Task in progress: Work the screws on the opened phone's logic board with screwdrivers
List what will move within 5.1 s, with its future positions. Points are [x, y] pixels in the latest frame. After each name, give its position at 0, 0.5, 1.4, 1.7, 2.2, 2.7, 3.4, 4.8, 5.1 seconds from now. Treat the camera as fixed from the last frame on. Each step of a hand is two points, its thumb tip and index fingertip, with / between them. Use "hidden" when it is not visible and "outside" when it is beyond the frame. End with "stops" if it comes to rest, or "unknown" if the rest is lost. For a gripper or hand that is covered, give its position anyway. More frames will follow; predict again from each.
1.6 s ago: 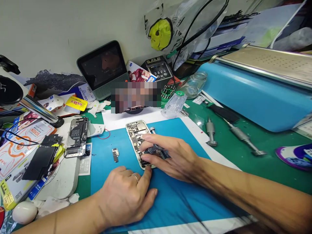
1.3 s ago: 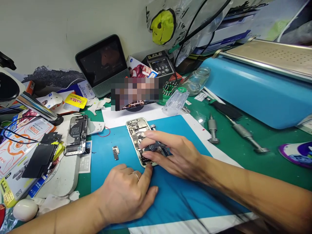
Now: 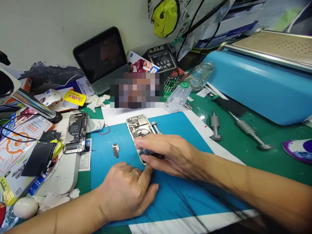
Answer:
left hand: [157, 185]/[149, 177] [156, 184]/[148, 178] [158, 185]/[149, 177] [158, 184]/[148, 179] [158, 185]/[149, 178] [156, 184]/[146, 182] [156, 184]/[146, 183] [156, 189]/[152, 187] [153, 185]/[148, 189]
right hand: [145, 158]/[133, 145] [147, 156]/[133, 143] [142, 158]/[133, 144] [145, 153]/[132, 144] [142, 155]/[132, 141] [146, 153]/[132, 139] [145, 155]/[135, 138] [153, 163]/[135, 149] [154, 163]/[134, 152]

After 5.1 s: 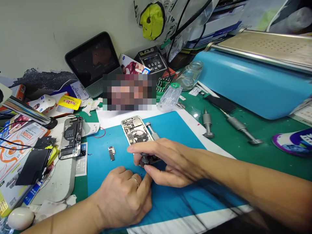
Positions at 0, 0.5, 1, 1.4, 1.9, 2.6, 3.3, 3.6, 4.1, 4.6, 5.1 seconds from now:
dark gray precision screwdriver: [145, 159] [156, 143] [161, 123] [163, 132] [165, 133] [165, 130] [156, 129] stops
silver ribbed precision screwdriver: [155, 135] [155, 135] [155, 135] [155, 135] [155, 135] [155, 135] [159, 128] [156, 125] [163, 125] [164, 131] [154, 148]
left hand: [149, 187]/[145, 191] [149, 186]/[151, 174] [150, 185]/[150, 172] [153, 187]/[150, 173] [159, 198]/[156, 180] [150, 183]/[153, 177] [168, 231]/[170, 208] outside/[168, 201] [162, 220]/[165, 185] outside/[163, 184] outside/[164, 185]
right hand: [148, 165]/[127, 155] [152, 150]/[147, 123] [154, 122]/[149, 118] [151, 123]/[148, 121] [151, 125]/[152, 125] [150, 117]/[147, 118] [154, 116]/[150, 119] [150, 129]/[144, 125] [156, 128]/[149, 124] [157, 137]/[149, 121] [150, 153]/[140, 148]

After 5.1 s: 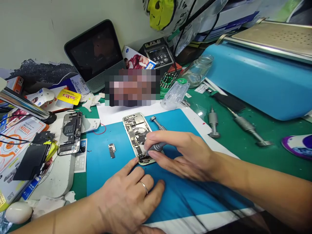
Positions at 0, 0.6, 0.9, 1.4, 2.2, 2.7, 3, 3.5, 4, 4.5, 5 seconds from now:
silver ribbed precision screwdriver: [157, 146] [155, 148] [154, 147] [154, 146] [156, 144] [159, 142] [167, 132] [161, 135] [156, 138] [155, 139] [156, 141]
left hand: outside/[164, 184] outside/[164, 182] outside/[164, 182] outside/[165, 183] outside/[166, 184] [176, 230]/[164, 184] [144, 167]/[144, 158] [144, 165]/[146, 159] [144, 165]/[147, 163] stops
right hand: [152, 151]/[141, 146] [151, 152]/[140, 141] [151, 152]/[140, 141] [150, 151]/[139, 141] [152, 149]/[140, 135] [155, 147]/[146, 130] [159, 135]/[164, 114] [155, 135]/[155, 117] [150, 142]/[150, 122] [150, 144]/[149, 124] [148, 147]/[146, 126]

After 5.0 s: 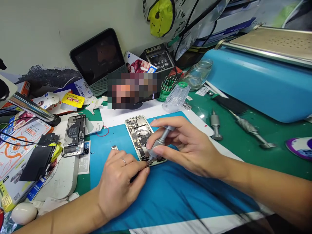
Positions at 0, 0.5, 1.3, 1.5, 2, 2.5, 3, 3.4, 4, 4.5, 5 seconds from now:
silver ribbed precision screwdriver: [159, 142] [159, 144] [162, 147] [163, 144] [166, 139] [162, 141] [174, 140] [166, 146] [162, 148] stops
left hand: [147, 167]/[150, 167] [148, 168]/[150, 168] [151, 170]/[151, 166] [151, 171]/[150, 164] [148, 168]/[151, 164] [147, 169]/[151, 166] [144, 167]/[146, 160] [140, 162]/[135, 168] stops
right hand: [152, 149]/[149, 127] [153, 151]/[150, 130] [156, 153]/[155, 132] [157, 151]/[157, 130] [159, 143]/[160, 118] [156, 146]/[155, 122] [166, 149]/[183, 114] [159, 154]/[156, 130] [160, 157]/[161, 128] [158, 156]/[161, 127] [157, 156]/[157, 127]

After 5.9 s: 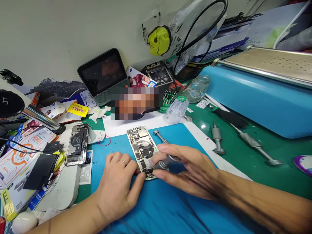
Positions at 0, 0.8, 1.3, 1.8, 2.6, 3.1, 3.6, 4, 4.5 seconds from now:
silver ribbed precision screwdriver: [162, 164] [160, 166] [158, 166] [156, 167] [154, 172] [153, 172] [153, 175] [152, 175] hidden
right hand: [156, 171]/[160, 146] [156, 173]/[154, 153] [154, 174]/[152, 152] [153, 174]/[147, 154] [154, 176]/[142, 166] [159, 180]/[142, 167] [154, 177]/[139, 168] [157, 185]/[141, 173] [156, 182]/[142, 174]

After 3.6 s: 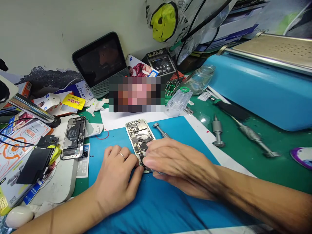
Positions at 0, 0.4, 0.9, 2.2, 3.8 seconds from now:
right hand: [154, 170]/[138, 162] [156, 179]/[140, 166] [156, 175]/[141, 168] [156, 177]/[138, 169] [157, 177]/[140, 169]

